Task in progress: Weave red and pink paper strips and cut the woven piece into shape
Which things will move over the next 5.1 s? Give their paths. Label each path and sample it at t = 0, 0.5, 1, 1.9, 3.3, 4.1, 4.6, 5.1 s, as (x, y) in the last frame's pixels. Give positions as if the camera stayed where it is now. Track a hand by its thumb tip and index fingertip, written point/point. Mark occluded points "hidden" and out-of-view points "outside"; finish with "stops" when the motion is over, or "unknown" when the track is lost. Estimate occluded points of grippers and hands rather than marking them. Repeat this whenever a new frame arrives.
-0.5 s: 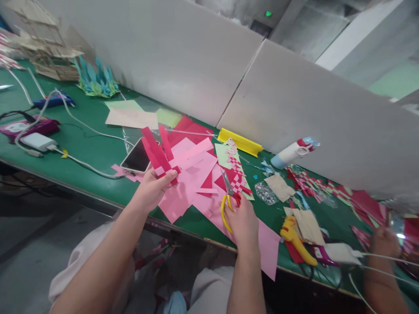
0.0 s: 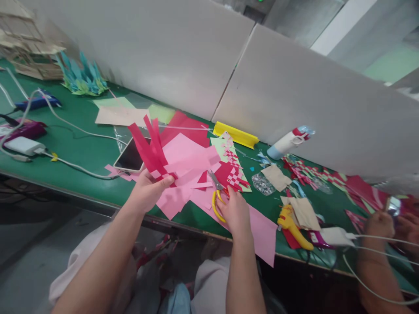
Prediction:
woven red and pink paper piece: (163, 169) (177, 200) (184, 205) (183, 209) (183, 223) (183, 224) (177, 221) (171, 196)
left hand: (173, 177)/(169, 175) (185, 200)/(192, 196) (188, 203)/(196, 203) (190, 209)/(198, 204) (189, 217)/(201, 215) (179, 215)/(195, 214) (172, 214)/(182, 207) unknown
right hand: (219, 197)/(228, 186) (225, 195)/(227, 199) (213, 200)/(208, 201) (202, 201)/(201, 208) (201, 209)/(198, 213) (199, 210)/(197, 213) (222, 207)/(223, 208) (214, 230)/(210, 236)

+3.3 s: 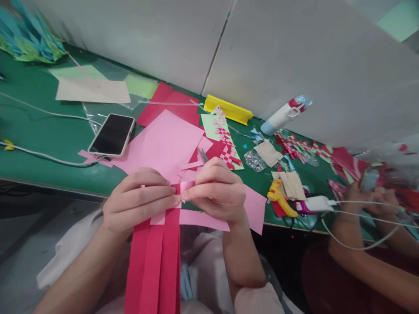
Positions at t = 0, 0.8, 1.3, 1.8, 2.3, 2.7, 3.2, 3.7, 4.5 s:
woven red and pink paper piece: (166, 211) (167, 211) (161, 208) (153, 181) (147, 161) (157, 165) (166, 166) (162, 171) (170, 184)
left hand: (173, 203)/(185, 201) (164, 201)/(179, 200) (155, 201)/(164, 194) unknown
right hand: (187, 193)/(183, 198) (185, 194)/(182, 198) (210, 190)/(210, 191) (202, 214)/(197, 220) (179, 193)/(183, 191) (174, 165)/(176, 172) (180, 160)/(183, 168) (214, 148)/(201, 154) (184, 172)/(183, 175)

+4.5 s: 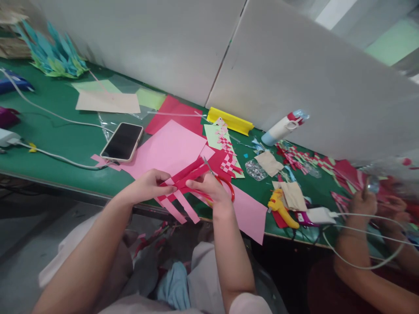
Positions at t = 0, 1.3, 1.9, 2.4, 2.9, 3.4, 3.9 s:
scissors with yellow and red handles: (217, 181) (210, 181) (212, 181) (220, 176) (190, 186) (187, 188) (184, 188)
woven red and pink paper piece: (174, 188) (159, 172) (152, 153) (144, 150) (140, 149) (145, 151) (144, 151)
left hand: (176, 190)/(164, 193) (165, 173)/(161, 175) (160, 157)/(157, 160) (152, 156)/(149, 157) (148, 153)/(145, 153) (153, 156)/(152, 155) (156, 155)/(155, 157)
right hand: (187, 177)/(186, 181) (210, 174)/(203, 167) (215, 189)/(219, 182) (214, 181)/(220, 167) (184, 192)/(183, 179) (179, 200)/(181, 179) (177, 200)/(177, 180)

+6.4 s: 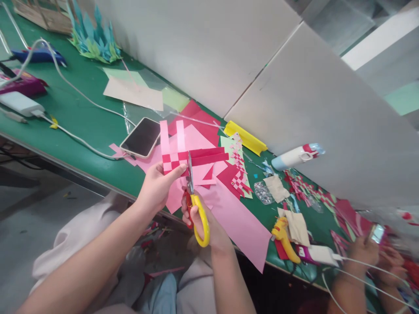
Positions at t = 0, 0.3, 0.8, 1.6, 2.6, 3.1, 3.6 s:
woven red and pink paper piece: (176, 159) (176, 159) (176, 159) (176, 160) (178, 162) (178, 162) (167, 147)
left hand: (190, 164)/(187, 163) (189, 164)/(187, 163) (190, 165)/(187, 165) (190, 165)/(188, 166) (191, 168)/(188, 169) (192, 168)/(188, 170) (179, 153)/(176, 153)

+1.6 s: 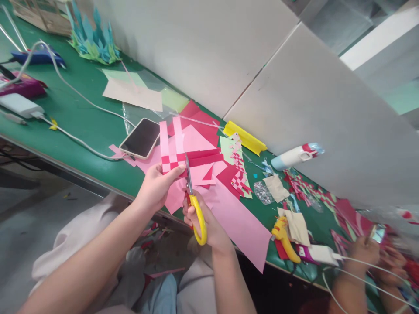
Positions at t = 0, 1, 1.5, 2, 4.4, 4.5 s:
scissors with yellow and red handles: (192, 197) (192, 197) (193, 198) hidden (245, 209) (245, 209)
woven red and pink paper piece: (175, 160) (177, 162) (177, 162) (166, 148) (180, 169) (175, 166)
left hand: (189, 165)/(187, 166) (190, 168)/(187, 170) (191, 168)/(187, 170) (178, 154)/(175, 153) (194, 172)/(192, 170) (192, 172)/(190, 171)

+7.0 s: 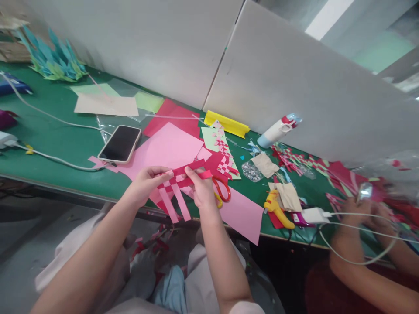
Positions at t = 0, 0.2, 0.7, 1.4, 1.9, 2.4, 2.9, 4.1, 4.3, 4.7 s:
scissors with yellow and red handles: (218, 187) (218, 187) (218, 187) (218, 187) (218, 187) (218, 187) (218, 187) (210, 183) (209, 183) (206, 182)
woven red and pink paper piece: (174, 181) (171, 185) (168, 184) (176, 176) (170, 188) (168, 189) (168, 191) (167, 189) (164, 186) (162, 176)
left hand: (174, 175)/(175, 174) (175, 176)/(173, 177) (174, 175)/(172, 176) (176, 186)/(177, 177) (175, 178)/(173, 180) (175, 180)/(172, 182) (176, 181)/(173, 182) (172, 174)/(171, 175) (169, 170)/(167, 172) (160, 161)/(159, 162)
right hand: (188, 167)/(188, 173) (184, 169)/(185, 175) (197, 163)/(193, 172) (207, 160)/(205, 167) (197, 164)/(196, 170) (198, 164)/(196, 168) (197, 165)/(196, 169) (213, 183)/(214, 182) (212, 193)/(215, 185) (211, 193)/(216, 183)

